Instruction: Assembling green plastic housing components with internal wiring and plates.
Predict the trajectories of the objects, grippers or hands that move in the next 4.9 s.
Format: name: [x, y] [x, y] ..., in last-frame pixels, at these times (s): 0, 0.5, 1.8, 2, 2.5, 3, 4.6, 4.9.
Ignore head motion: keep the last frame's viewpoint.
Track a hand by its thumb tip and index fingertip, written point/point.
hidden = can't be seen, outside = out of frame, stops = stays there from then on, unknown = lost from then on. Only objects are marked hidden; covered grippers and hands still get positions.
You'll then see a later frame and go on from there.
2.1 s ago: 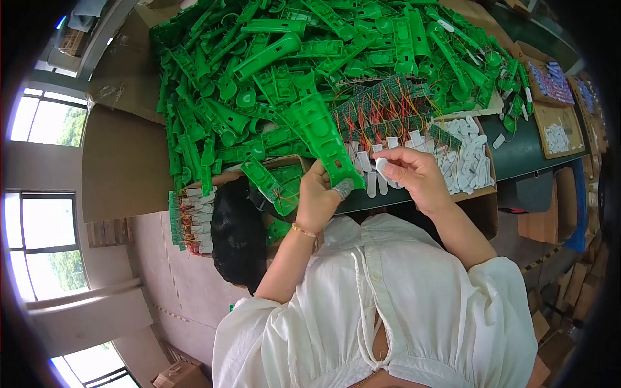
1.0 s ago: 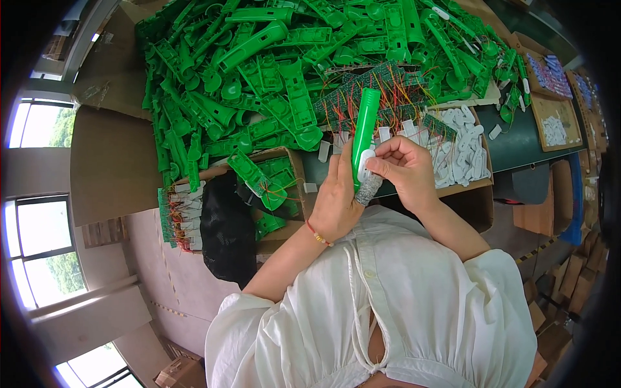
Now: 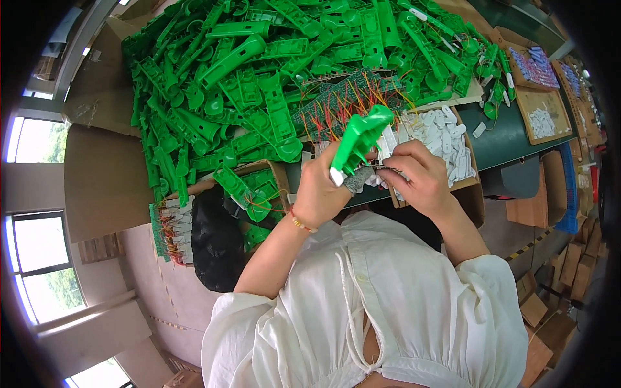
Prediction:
green plastic housing shell: [359, 143] [296, 139] [324, 152] [326, 147] [332, 143] [329, 142] [302, 135] [319, 133]
white oval switch plate: [337, 177] hidden [313, 163] [314, 161] [316, 158] [315, 155] hidden hidden
green circuit board strip with wires: [386, 169] [358, 173] [343, 173] [346, 170] [349, 173] [351, 167] [407, 119] [428, 118]
left hand: [365, 174]/[360, 149] [292, 140]/[314, 140] [325, 170]/[331, 151] [329, 165]/[329, 148] [326, 172]/[332, 147] [329, 166]/[333, 140] [310, 153]/[314, 139] [297, 141]/[326, 132]
right hand: [384, 170]/[391, 162] [363, 178]/[365, 161] [343, 183]/[339, 164] [343, 182]/[345, 162] [342, 182]/[346, 166] [345, 175]/[349, 158] [392, 120]/[404, 111] [350, 152]/[342, 138]

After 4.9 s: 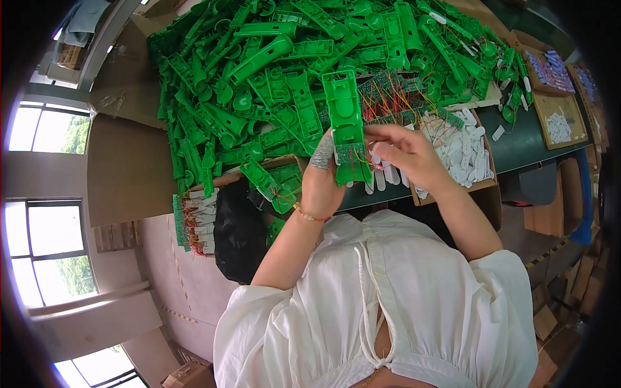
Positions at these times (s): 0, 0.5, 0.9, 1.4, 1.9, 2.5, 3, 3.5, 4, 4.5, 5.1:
green plastic housing shell: [346, 128] [351, 152] [239, 190] [259, 199] [423, 169] [476, 216] hidden hidden hidden hidden hidden
green housing shell with wired board: [268, 186] [268, 186] [268, 186] [263, 181] [430, 166] [477, 213] hidden hidden hidden hidden hidden
green plastic housing shell: hidden hidden hidden hidden hidden [269, 161] [255, 162] [262, 160] [335, 160] [347, 144] [352, 151]
white oval switch plate: hidden hidden hidden hidden hidden hidden hidden hidden hidden [471, 132] [372, 180]
left hand: [326, 135]/[354, 128] [330, 159]/[352, 155] [231, 190]/[243, 180] [252, 203]/[261, 188] [371, 211]/[358, 156] [261, 181]/[254, 169] [246, 159]/[283, 132] [257, 158]/[291, 138] [319, 170]/[341, 159] [359, 184]/[344, 144] [375, 203]/[352, 159]
right hand: [376, 146]/[368, 134] [359, 174]/[354, 164] [312, 205]/[306, 172] [292, 190]/[276, 169] [420, 220]/[408, 172] [485, 232]/[489, 205] [427, 227]/[423, 206] [389, 222]/[378, 202] [472, 157]/[473, 151] [469, 138]/[470, 133] [374, 182]/[376, 182]

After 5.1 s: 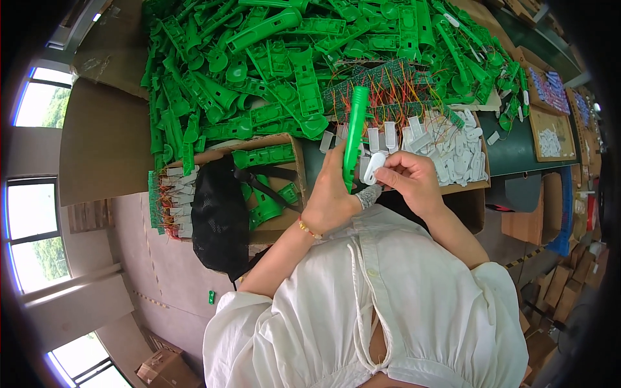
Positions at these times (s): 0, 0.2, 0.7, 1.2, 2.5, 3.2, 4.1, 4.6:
green circuit board strip with wires: [453, 117] [453, 117] [453, 116] [423, 141] [359, 159] [367, 158] [362, 167] [367, 160]
green plastic housing shell: [355, 136] [369, 141] [319, 129] [365, 111] [334, 118] [344, 126] [346, 138] [346, 138]
white oval switch plate: [375, 168] [369, 169] [322, 150] [349, 153] [326, 142] hidden [334, 154] hidden
left hand: [375, 192]/[354, 144] [370, 194]/[360, 139] [332, 157]/[336, 142] [388, 164]/[374, 123] [303, 133]/[344, 118] [338, 143]/[353, 124] [347, 156]/[357, 138] [345, 159]/[351, 140]
right hand: [377, 170]/[379, 171] [373, 173]/[376, 173] [448, 116]/[448, 111] [429, 149]/[435, 142] [367, 161]/[368, 150] [367, 159]/[367, 152] [363, 177]/[366, 157] [365, 164]/[371, 155]

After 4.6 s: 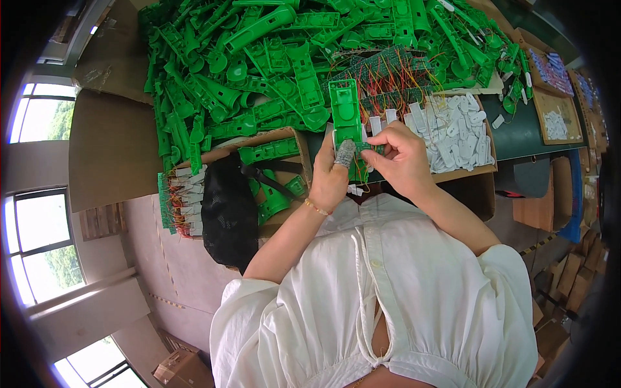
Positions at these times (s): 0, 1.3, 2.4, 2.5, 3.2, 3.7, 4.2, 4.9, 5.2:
green circuit board strip with wires: [369, 148] [403, 121] [449, 132] stops
green plastic housing shell: [347, 128] [313, 109] [391, 120] [394, 125] [384, 129] [389, 132] [411, 139] [475, 169] [475, 166]
white oval switch plate: hidden [304, 123] [364, 146] [366, 150] [365, 138] [379, 151] [415, 157] hidden hidden
left hand: [347, 149]/[352, 130] [321, 121]/[324, 112] [366, 170]/[369, 135] [367, 171]/[367, 135] [355, 141]/[373, 130] [377, 164]/[360, 124] [352, 172]/[300, 130] [302, 100]/[282, 82] [298, 97]/[282, 81]
right hand: [368, 153]/[372, 143] [404, 127]/[410, 120] [379, 156]/[376, 128] [379, 158]/[374, 131] [383, 141]/[379, 125] [384, 147]/[378, 110] [418, 140]/[388, 113] [477, 160]/[452, 151] [477, 157]/[456, 148]

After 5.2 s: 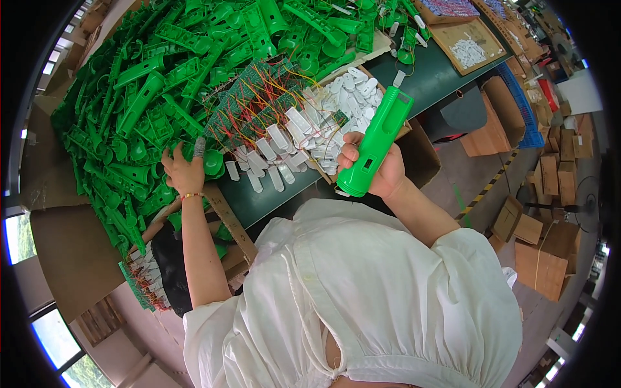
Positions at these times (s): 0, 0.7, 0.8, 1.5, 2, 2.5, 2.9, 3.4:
green plastic housing shell: [376, 142] [400, 165] hidden hidden hidden hidden hidden hidden
long green shell with round head: hidden hidden hidden hidden hidden [128, 163] [97, 250] [198, 330]
left hand: [197, 151]/[179, 142] [192, 162]/[174, 166] [205, 168]/[182, 170] [199, 156]/[174, 152] [206, 146]/[187, 140] [131, 207]/[135, 173] [129, 292]/[113, 262] [203, 334]/[204, 333]
right hand: [375, 132]/[346, 134] [406, 151]/[398, 155] [403, 149]/[396, 152] [369, 183]/[366, 181] [358, 193]/[352, 188] [350, 201]/[343, 195] [323, 212]/[317, 209] [283, 201]/[280, 200]

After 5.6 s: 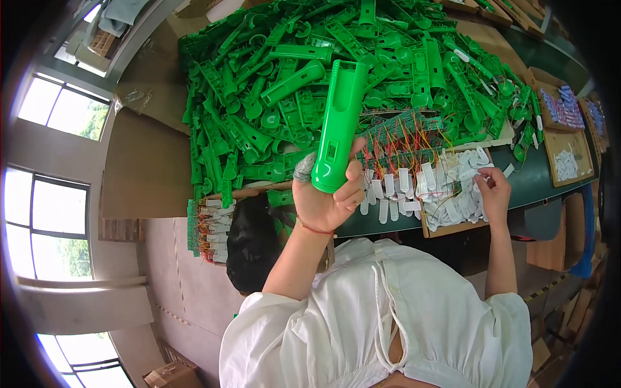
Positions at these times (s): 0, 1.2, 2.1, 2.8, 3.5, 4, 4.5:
green circuit board strip with wires: [456, 187] hidden hidden hidden hidden [459, 187] [439, 195]
green plastic housing shell: [339, 126] [398, 176] [400, 179] [401, 185] [331, 181] [403, 201] [368, 160]
white oval switch plate: hidden [405, 190] [392, 207] [356, 198] [323, 191] [339, 192] [358, 194]
left hand: [311, 151]/[362, 138] [391, 225]/[397, 173] [386, 215]/[379, 173] [375, 206]/[365, 172] [335, 192]/[342, 181] [368, 198]/[389, 182] [380, 197]/[377, 173]
right hand: [478, 177]/[480, 169] [410, 193]/[414, 171] [397, 206]/[401, 191] [398, 204]/[398, 183] [459, 178]/[453, 169] [462, 190]/[467, 180] [444, 198]/[444, 191]

